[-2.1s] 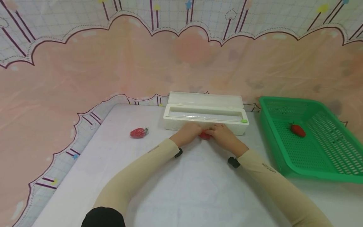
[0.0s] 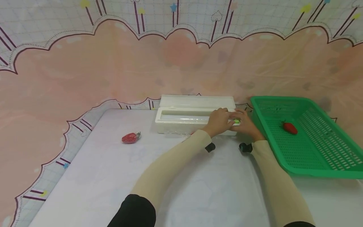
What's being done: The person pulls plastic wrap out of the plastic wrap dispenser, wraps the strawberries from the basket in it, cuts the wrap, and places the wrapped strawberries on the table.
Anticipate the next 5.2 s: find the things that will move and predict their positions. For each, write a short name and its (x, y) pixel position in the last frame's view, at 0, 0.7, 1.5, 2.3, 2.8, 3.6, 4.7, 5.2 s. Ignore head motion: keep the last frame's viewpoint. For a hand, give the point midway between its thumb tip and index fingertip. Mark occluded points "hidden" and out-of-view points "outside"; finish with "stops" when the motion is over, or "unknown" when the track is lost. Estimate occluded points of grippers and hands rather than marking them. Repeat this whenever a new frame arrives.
green slide cutter: (237, 121) (235, 122) (230, 121) (214, 121) (201, 120) (181, 120) (161, 119) (159, 120)
left hand: (229, 120) (230, 122) (224, 121) (209, 121) (196, 121) (177, 120) (156, 120) (157, 119)

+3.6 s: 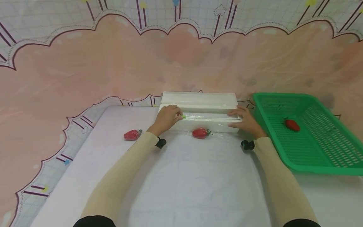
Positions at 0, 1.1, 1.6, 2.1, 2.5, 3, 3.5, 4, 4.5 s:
red strawberry: (201, 133) (201, 133) (201, 133) (201, 133) (200, 134) (200, 135) (199, 149) (199, 158) (201, 155)
green slide cutter: (183, 117) (163, 116) stops
clear plastic wrap sheet: (200, 129) (200, 129) (200, 129) (200, 129) (200, 130) (201, 132) (199, 140) (199, 149) (201, 149)
left hand: (179, 117) (158, 116) (158, 115) (188, 131) (192, 132) (192, 134) (190, 150) (191, 158) (194, 155)
right hand: (225, 121) (225, 120) (225, 119) (208, 127) (203, 133) (202, 132) (202, 147) (200, 159) (201, 156)

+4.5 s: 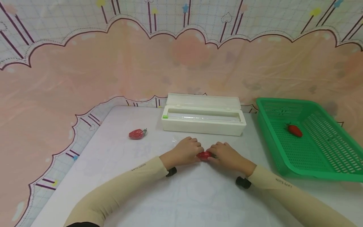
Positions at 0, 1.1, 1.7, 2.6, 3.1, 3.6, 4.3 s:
red strawberry: (205, 156) (206, 152) (205, 151) (205, 151) (206, 151) (206, 151) (206, 146)
right hand: (204, 157) (203, 153) (203, 151) (203, 152) (209, 153) (214, 151) (209, 153)

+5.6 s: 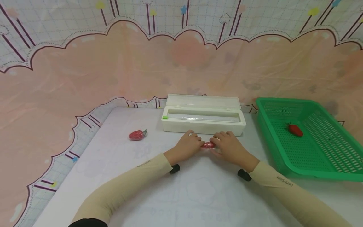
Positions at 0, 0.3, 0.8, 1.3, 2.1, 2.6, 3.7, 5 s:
red strawberry: (208, 145) (210, 137) (207, 134) (203, 136) (200, 139) (203, 141) (180, 134) (131, 117)
clear plastic wrap sheet: (208, 147) (208, 140) (207, 139) (205, 140) (201, 140) (203, 141) (180, 134) (131, 117)
left hand: (199, 147) (196, 140) (195, 139) (196, 138) (193, 140) (192, 139) (175, 136) (125, 120)
right hand: (207, 146) (209, 139) (206, 136) (202, 142) (202, 140) (201, 142) (183, 134) (138, 117)

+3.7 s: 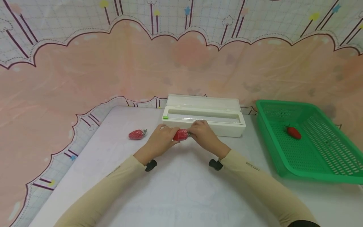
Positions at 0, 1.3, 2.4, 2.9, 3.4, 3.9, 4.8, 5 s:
red strawberry: (181, 134) (132, 116) (131, 126) stops
clear plastic wrap sheet: (181, 134) (132, 116) (131, 126) stops
left hand: (175, 136) (125, 119) (124, 128) (117, 115) (129, 108) (159, 110) (182, 120) (180, 123)
right hand: (184, 134) (138, 116) (139, 122) (133, 115) (146, 104) (176, 106) (214, 122) (218, 126)

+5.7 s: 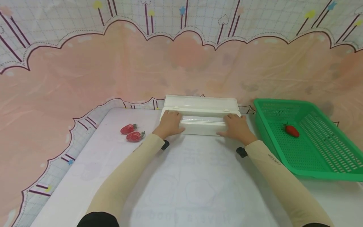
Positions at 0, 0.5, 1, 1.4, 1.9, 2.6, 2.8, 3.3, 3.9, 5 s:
clear plastic wrap sheet: (201, 120) (202, 118) (204, 117) (203, 117) (204, 117) (204, 114) (204, 113) (204, 110) (205, 107) (206, 100)
left hand: (179, 123) (181, 118) (174, 115) (171, 115) (171, 113) (170, 108) (169, 107) (168, 102) (167, 95) (165, 84)
right hand: (217, 127) (219, 119) (227, 116) (228, 118) (231, 116) (234, 109) (235, 107) (238, 101) (240, 94) (247, 82)

